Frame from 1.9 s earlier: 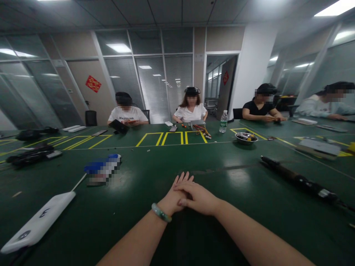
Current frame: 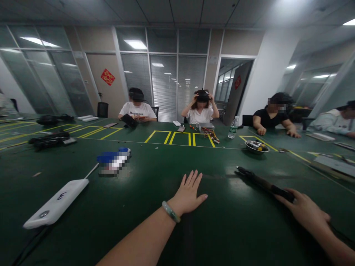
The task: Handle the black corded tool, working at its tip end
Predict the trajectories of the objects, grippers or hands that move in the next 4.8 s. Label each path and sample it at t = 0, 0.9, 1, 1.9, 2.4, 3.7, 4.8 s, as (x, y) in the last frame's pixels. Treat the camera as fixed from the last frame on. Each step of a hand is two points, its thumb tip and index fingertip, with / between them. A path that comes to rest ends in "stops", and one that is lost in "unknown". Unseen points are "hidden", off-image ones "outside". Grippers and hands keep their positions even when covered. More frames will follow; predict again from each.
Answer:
black corded electric screwdriver: hidden (189, 184) (189, 183) (188, 185) (189, 185) (186, 186) (181, 186)
left hand: (208, 197)/(204, 175) (205, 192)/(203, 181) (205, 192)/(203, 181) (205, 191)/(205, 180) (206, 189)/(208, 187) (203, 192)/(204, 191) (203, 191)/(202, 187)

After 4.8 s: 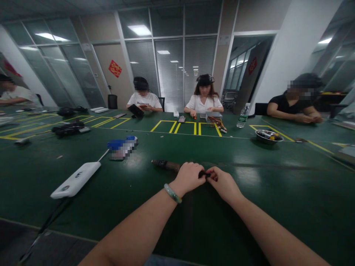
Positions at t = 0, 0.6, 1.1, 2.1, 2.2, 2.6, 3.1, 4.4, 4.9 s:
black corded electric screwdriver: (180, 168) (180, 169) (181, 169) (183, 171) (183, 168) (183, 168) (183, 169) hidden (319, 186)
left hand: (205, 177)/(204, 173) (206, 177)/(204, 174) (205, 178)/(204, 174) (205, 178)/(206, 175) (205, 178)/(206, 175) (206, 177)/(206, 175) (206, 175)/(205, 174) (210, 186)/(212, 173) unknown
right hand: (210, 178)/(207, 174) (211, 175)/(207, 171) (214, 184)/(219, 181) (214, 176)/(213, 176) (214, 176)/(213, 176) (212, 177)/(211, 177) (209, 175)/(207, 174) unknown

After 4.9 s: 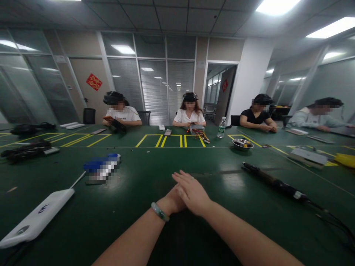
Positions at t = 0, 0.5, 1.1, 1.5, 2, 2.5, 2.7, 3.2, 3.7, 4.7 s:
black corded electric screwdriver: (275, 183) (275, 183) (274, 180) (239, 177) (183, 180) (183, 181) (180, 184) (183, 183) (180, 184) (175, 185)
right hand: (179, 189)/(174, 178) (188, 189)/(185, 174) (279, 185)/(283, 182) (247, 182)/(248, 177) (196, 188)/(197, 171) (222, 187)/(223, 187) (217, 185)/(219, 185) (219, 193)/(219, 194) (209, 182)/(207, 183) (201, 192)/(202, 192)

